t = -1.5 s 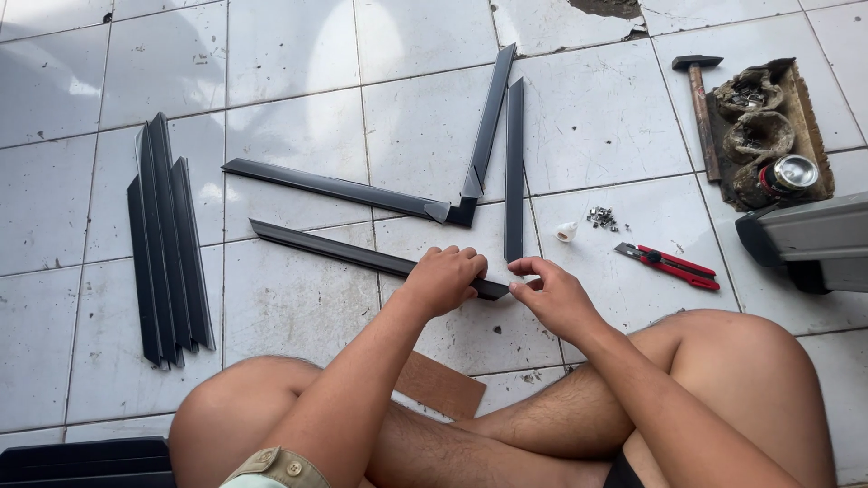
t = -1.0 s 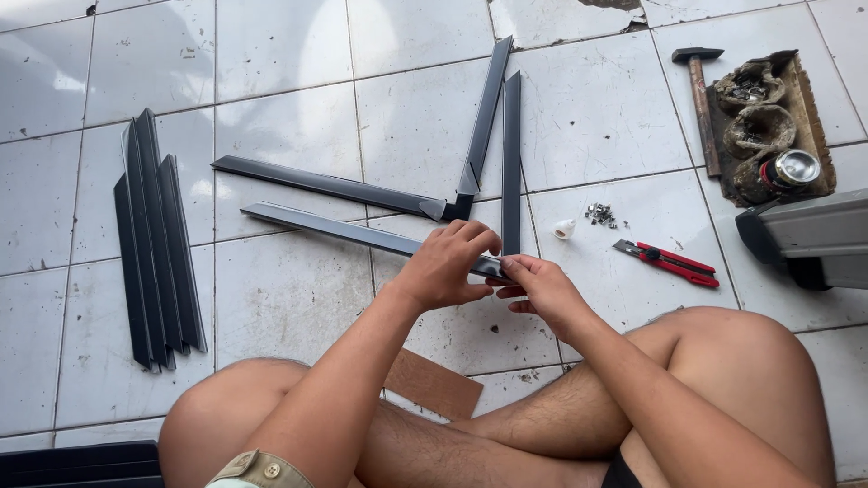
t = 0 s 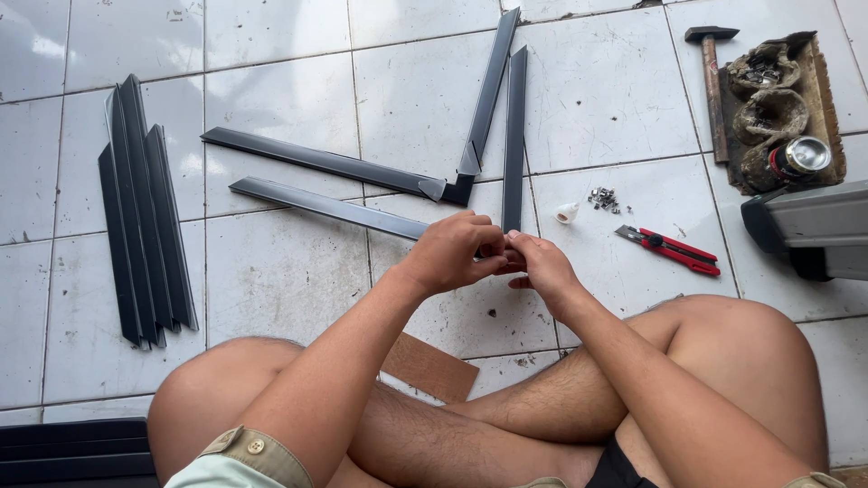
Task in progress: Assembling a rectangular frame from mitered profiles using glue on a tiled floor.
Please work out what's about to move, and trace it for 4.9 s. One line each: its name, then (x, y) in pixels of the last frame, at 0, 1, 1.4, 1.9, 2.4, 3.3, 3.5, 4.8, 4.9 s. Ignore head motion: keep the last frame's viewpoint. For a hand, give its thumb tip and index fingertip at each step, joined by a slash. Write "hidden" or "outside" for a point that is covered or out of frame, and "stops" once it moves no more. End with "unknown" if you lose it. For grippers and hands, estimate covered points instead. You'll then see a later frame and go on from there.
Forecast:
long black mitered profile: (370, 218) (357, 218) (348, 224) (348, 224) (348, 224) (348, 224) (348, 224) (352, 240) (352, 240)
short black mitered profile: (514, 145) (514, 145) (507, 153) (498, 166) (499, 164) (500, 163) (502, 159) stops
left hand: (501, 260)/(492, 257) (461, 262)/(474, 243) (476, 242)/(478, 219) (488, 244)/(477, 228) (485, 228)/(486, 232) (490, 243)/(485, 234) (485, 230)/(482, 232) (469, 257)/(478, 251) (474, 261)/(480, 251)
right hand: (515, 233)/(494, 244) (509, 272)/(530, 283) (502, 252)/(520, 266) (499, 263)/(507, 252) (508, 259)/(494, 249) (519, 224)/(508, 236) (501, 245)/(507, 248) (507, 250)/(512, 277) (506, 247)/(513, 275)

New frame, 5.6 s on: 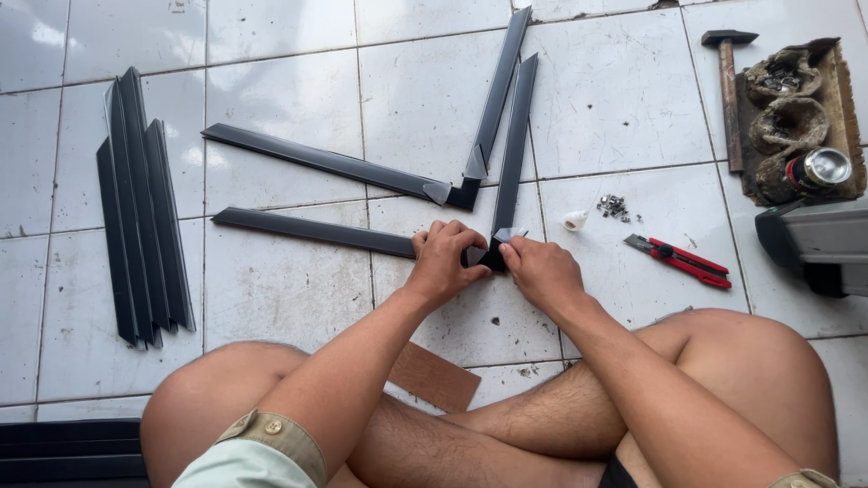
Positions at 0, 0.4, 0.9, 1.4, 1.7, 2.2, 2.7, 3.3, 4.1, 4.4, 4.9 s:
small white glue bottle: (575, 221) (575, 221) (575, 221) (575, 221) (575, 221) (575, 221) (575, 221) (582, 226) (534, 280) stops
left hand: (487, 271)/(485, 249) (487, 270)/(485, 249) (488, 271)/(487, 251) (495, 269)/(509, 247) (494, 267)/(507, 255) stops
right hand: (508, 244)/(516, 268) (508, 242)/(516, 265) (507, 245)/(513, 267) (513, 261)/(508, 273) (536, 277)/(531, 278) (540, 301)/(539, 306) (603, 242)/(614, 218) (572, 234)/(577, 222) (537, 290)/(543, 281) (534, 284)/(542, 280) (534, 283)/(542, 281)

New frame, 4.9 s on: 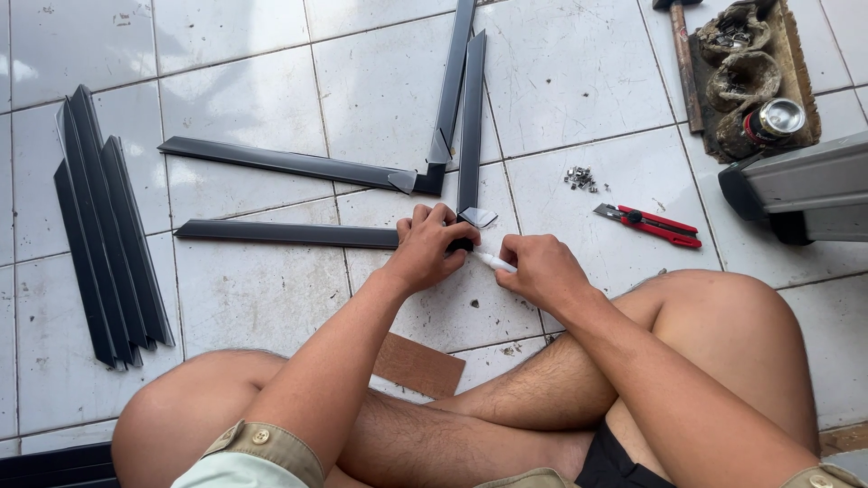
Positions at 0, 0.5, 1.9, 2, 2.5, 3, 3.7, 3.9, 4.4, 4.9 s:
small white glue bottle: (496, 263) (497, 264) (579, 175) (567, 180) (563, 188) stops
right hand: (502, 269)/(510, 267) (501, 269)/(510, 270) (577, 188)/(587, 167) (564, 193)/(571, 172) (562, 205)/(573, 174) (499, 253)/(501, 242) (499, 233)/(497, 237) (507, 227)/(503, 238) (504, 223)/(499, 246) (501, 229)/(503, 243)

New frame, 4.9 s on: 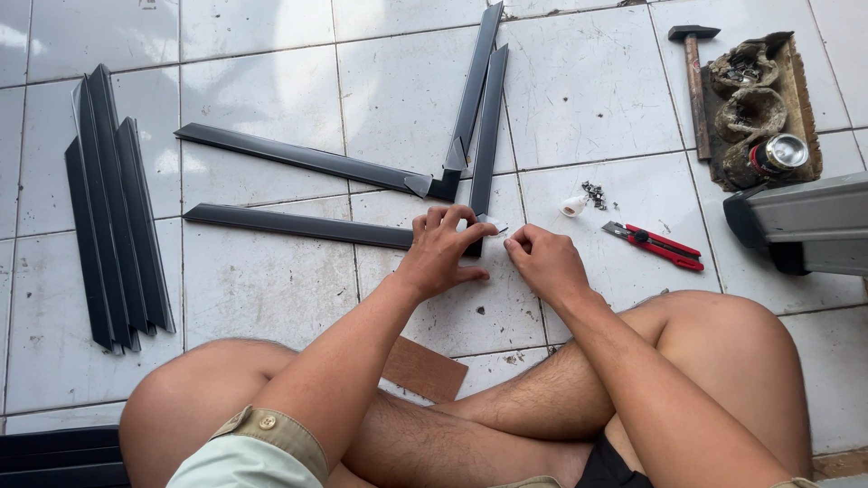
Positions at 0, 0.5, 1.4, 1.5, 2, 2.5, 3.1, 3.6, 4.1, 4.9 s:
long black mitered profile: (332, 230) (334, 232) (334, 232) (335, 231) (342, 234) (346, 240) (335, 232) (305, 81) (326, 56) (387, 69)
short black mitered profile: (486, 149) (487, 150) (487, 150) (488, 149) (489, 150) (497, 165) (492, 162) (662, 148) (651, 274) (644, 308)
left hand: (486, 273)/(489, 240) (461, 180)/(443, 217) (450, 271)/(447, 220) (445, 267)/(442, 232) (451, 254)/(448, 232) (468, 251)/(456, 273) (445, 241)/(420, 246) (446, 204)/(380, 152) (462, 237)/(462, 150) (466, 237)/(467, 191)
right hand: (515, 242)/(515, 256) (516, 230)/(517, 263) (519, 225)/(516, 261) (519, 224)/(516, 260) (516, 220)/(501, 217) (507, 193)/(476, 209) (483, 212)/(469, 209) (486, 227)/(487, 207) (489, 228)/(492, 201) (470, 240)/(478, 222)

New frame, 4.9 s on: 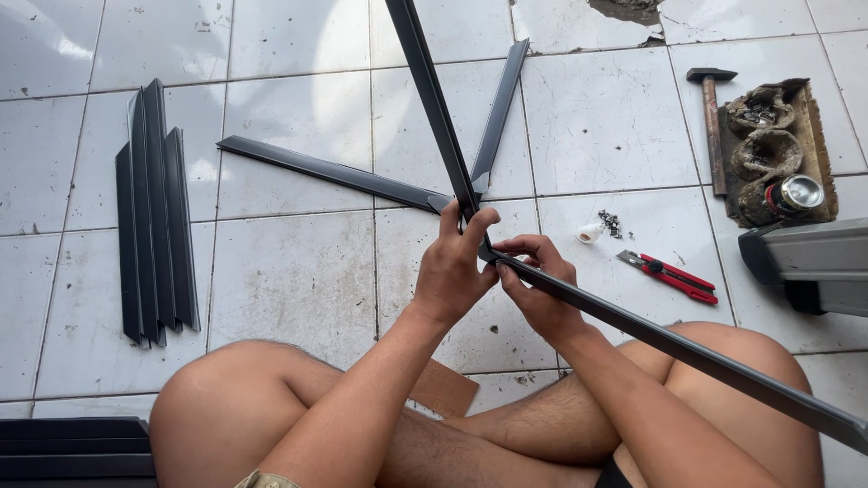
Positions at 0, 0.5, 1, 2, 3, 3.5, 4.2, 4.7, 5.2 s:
long black mitered profile: (431, 98) (432, 101) (437, 101) (426, 93) (458, 108) (470, 114) (476, 122) stops
short black mitered profile: (673, 343) (660, 351) (654, 362) (632, 355) (612, 393) (577, 401) (580, 404) stops
small white glue bottle: (589, 233) (589, 233) (589, 233) hidden (558, 238) (525, 262) stops
left hand: (490, 260)/(495, 215) (489, 258)/(493, 214) (487, 259)/(492, 224) (479, 262)/(485, 223) (479, 266)/(492, 233) (478, 269)/(495, 239) stops
right hand: (496, 264)/(505, 246) (496, 264)/(503, 243) (495, 268)/(501, 238) (588, 241)/(576, 203) (554, 240)/(552, 230) (521, 275)/(514, 264) stops

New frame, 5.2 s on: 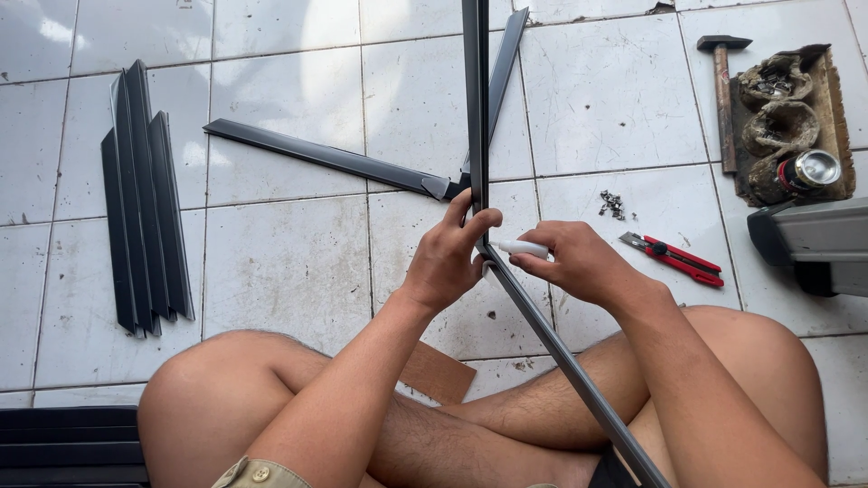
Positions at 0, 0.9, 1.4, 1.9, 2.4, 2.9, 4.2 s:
long black mitered profile: (477, 98) (476, 98) (470, 91) (469, 78) (460, 76) (450, 75) (400, 141)
short black mitered profile: (587, 389) (588, 388) (590, 386) (604, 388) (610, 384) (620, 369) (640, 166)
small white glue bottle: (525, 248) (524, 248) (556, 233) (588, 225) (588, 228) (588, 230) hidden
left hand: (477, 252)/(496, 224) (477, 253)/(496, 223) (476, 252)/(493, 220) (481, 249)/(497, 217) (480, 246)/(493, 212) (480, 246)/(491, 208) (475, 196)/(472, 207)
right hand: (519, 256)/(514, 249) (517, 257)/(513, 250) (546, 239)/(542, 228) (584, 237)/(579, 219) (566, 270)/(570, 252) (500, 275)/(501, 248) (571, 226)/(556, 237)

